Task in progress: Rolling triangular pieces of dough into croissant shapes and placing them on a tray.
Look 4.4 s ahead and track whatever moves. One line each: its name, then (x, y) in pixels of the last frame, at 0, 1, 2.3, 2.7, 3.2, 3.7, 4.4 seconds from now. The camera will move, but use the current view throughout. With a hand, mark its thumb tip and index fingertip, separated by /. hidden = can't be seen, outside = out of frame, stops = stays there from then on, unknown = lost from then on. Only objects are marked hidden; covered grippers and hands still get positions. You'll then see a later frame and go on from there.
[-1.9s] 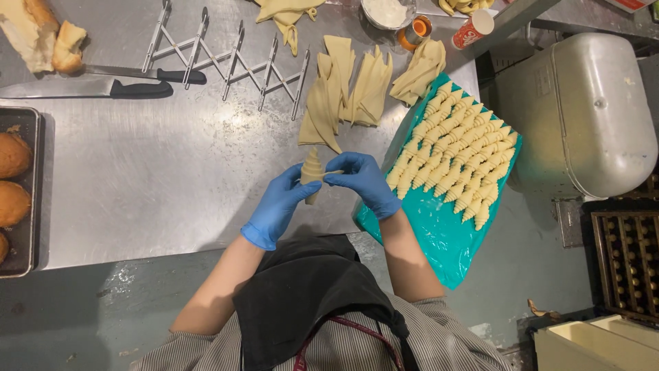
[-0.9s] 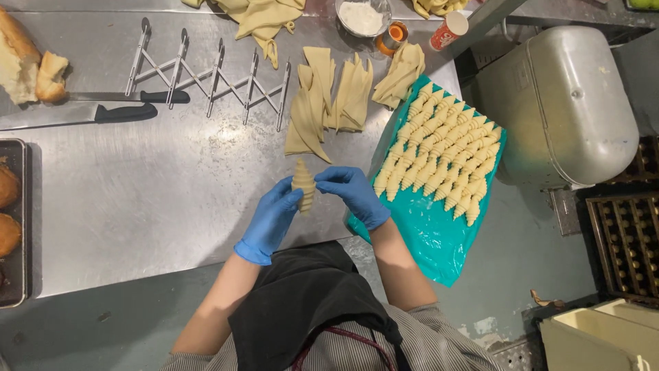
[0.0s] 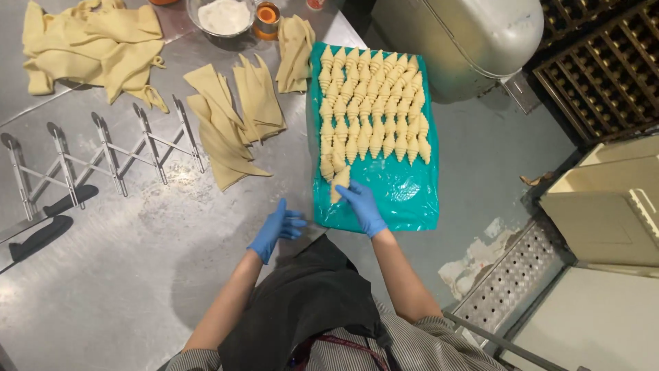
rolled dough croissant: (340, 183) (353, 164) stops
croissant dough piece: hidden hidden (245, 213) (250, 243) (207, 260) (198, 261) (183, 254)
left hand: (286, 201)/(305, 216) (273, 218)/(284, 229) (221, 214)/(252, 210) (252, 248)/(261, 240) (223, 271)/(226, 258) (218, 271)/(222, 262) (218, 271)/(224, 264)
right hand: (338, 188)/(334, 180) (253, 140)/(254, 121) (247, 242)/(235, 231) (246, 235)/(238, 234) (200, 269)/(185, 257) (185, 269)/(174, 261) (141, 238)/(144, 236)

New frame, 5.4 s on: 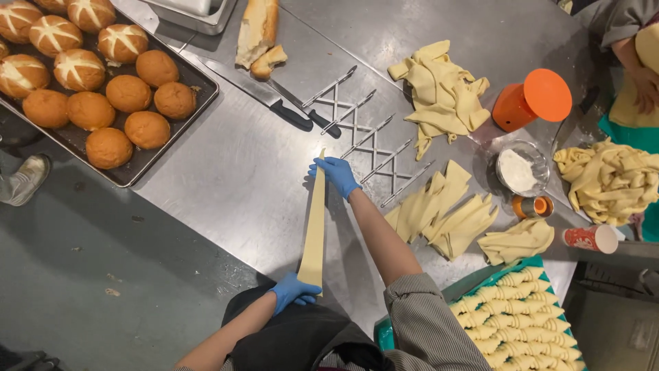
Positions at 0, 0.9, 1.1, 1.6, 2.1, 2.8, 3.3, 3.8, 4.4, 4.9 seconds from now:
left hand: (319, 288)/(318, 287) (323, 285)/(319, 287) (322, 285)/(318, 288) (315, 277)/(318, 285) (311, 298)/(310, 282) (308, 287)/(313, 278) (315, 297)/(315, 287) (313, 292)/(311, 285) (312, 302)/(323, 285) (316, 301)/(325, 277)
right hand: (317, 160)/(314, 161) (312, 150)/(314, 150) (308, 155)/(312, 150) (324, 173)/(329, 158) (324, 305)/(326, 291) (324, 291)/(323, 285) (321, 296)/(323, 289) (334, 293)/(337, 285) (327, 303)/(325, 282) (323, 294)/(325, 271)

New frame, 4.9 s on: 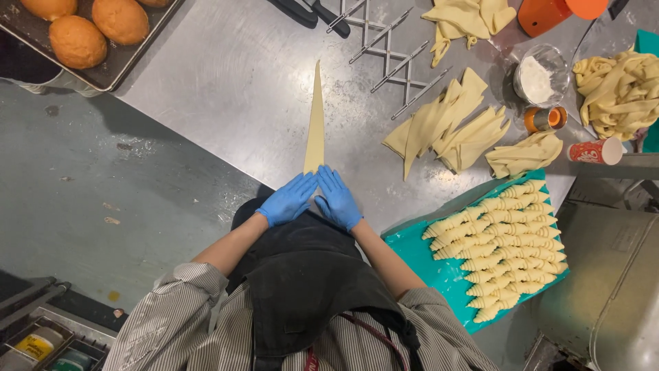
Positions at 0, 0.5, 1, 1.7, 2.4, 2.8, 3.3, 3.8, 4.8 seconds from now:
croissant dough piece: (315, 132) (312, 137) (312, 131) (315, 116) (336, 151) (339, 169) (346, 177) (363, 174) (381, 162)
left hand: (308, 205)/(317, 181) (310, 206)/(320, 184) (314, 183)/(320, 161) (315, 157)/(321, 147) (323, 144)/(331, 139) (332, 167)/(338, 159) (348, 179)/(354, 161) (360, 178)/(367, 161) (380, 173)/(384, 159)
right hand: (316, 197)/(318, 173) (324, 188)/(325, 166) (331, 175)/(336, 153) (332, 167)/(339, 148) (336, 157)/(339, 163) (353, 177)/(359, 181) (364, 188)/(368, 187) (374, 188)/(378, 188) (393, 183)/(392, 178)

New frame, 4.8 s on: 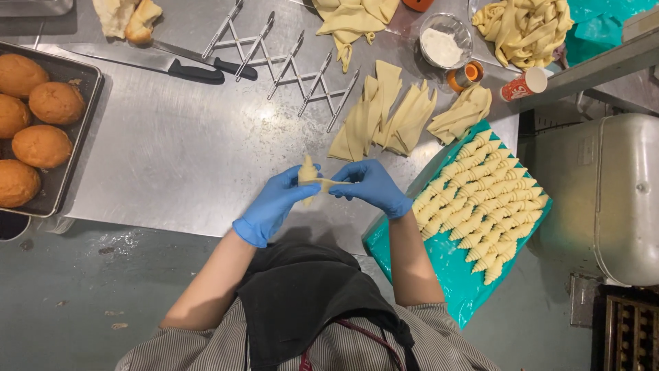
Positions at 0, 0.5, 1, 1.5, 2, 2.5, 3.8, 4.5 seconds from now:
croissant dough piece: (308, 178) (305, 180) (305, 176) (297, 174) (306, 172) (349, 184) (446, 234) (446, 234)
left hand: (315, 187)/(318, 172) (311, 185)/(315, 169) (307, 186)/(311, 169) (296, 185)/(299, 167) (295, 180)/(304, 165) (344, 181)/(361, 179) (328, 196)/(332, 216) (323, 180)/(334, 201)
right hand: (333, 190)/(332, 186) (345, 183)/(342, 177) (324, 182)/(319, 174) (322, 178)/(317, 171) (325, 176)/(324, 171) (371, 192)/(372, 172) (441, 190)/(445, 185) (365, 119)/(368, 114)

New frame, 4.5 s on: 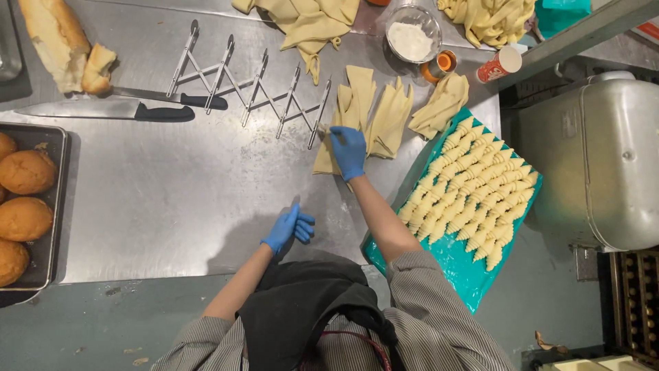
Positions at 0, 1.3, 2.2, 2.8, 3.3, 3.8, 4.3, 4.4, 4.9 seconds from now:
croissant dough piece: (329, 149) (257, 239) (230, 213) (231, 203) (227, 203) (234, 207) (225, 208) (227, 209) (228, 217)
left hand: (297, 203)/(312, 223) (270, 249)/(269, 236) (265, 245)/(267, 240) (274, 235)/(271, 237) (273, 232)/(271, 250) (259, 255)/(250, 261) (260, 251)/(258, 247) (260, 252)/(256, 249) (257, 260)/(250, 261)
right hand: (331, 134)/(333, 129) (246, 240)/(239, 231) (179, 165)/(182, 169) (172, 146)/(173, 149) (165, 147)/(165, 141) (235, 185)/(224, 172) (263, 248)/(260, 242) (262, 247)/(260, 239) (275, 249)/(269, 242)

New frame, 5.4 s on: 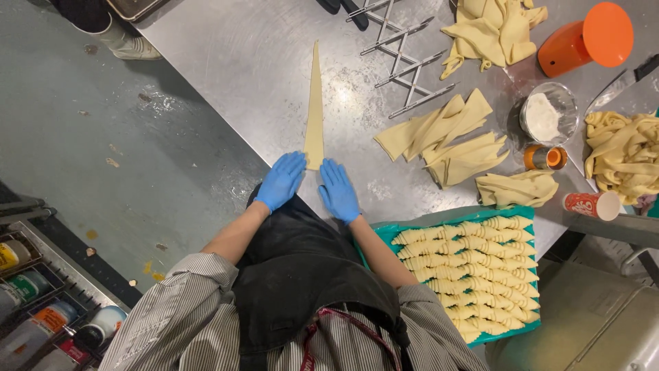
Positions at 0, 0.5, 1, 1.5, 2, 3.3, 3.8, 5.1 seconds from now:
croissant dough piece: (314, 122) (317, 116) (316, 114) (316, 116) (318, 108) (358, 179) (357, 191) (361, 185)
left hand: (302, 175)/(305, 161) (312, 183)/(315, 162) (317, 165)/(314, 142) (323, 168)/(322, 146) (326, 137)/(324, 126) (356, 178)/(363, 167) (363, 193)/(370, 176) (368, 190)/(376, 174)
right hand: (319, 188)/(323, 164) (318, 188)/(320, 164) (317, 167)/(321, 141) (335, 163)/(340, 137) (339, 160)/(345, 136) (375, 191)/(380, 194) (384, 195)/(388, 195) (388, 197)/(389, 188)

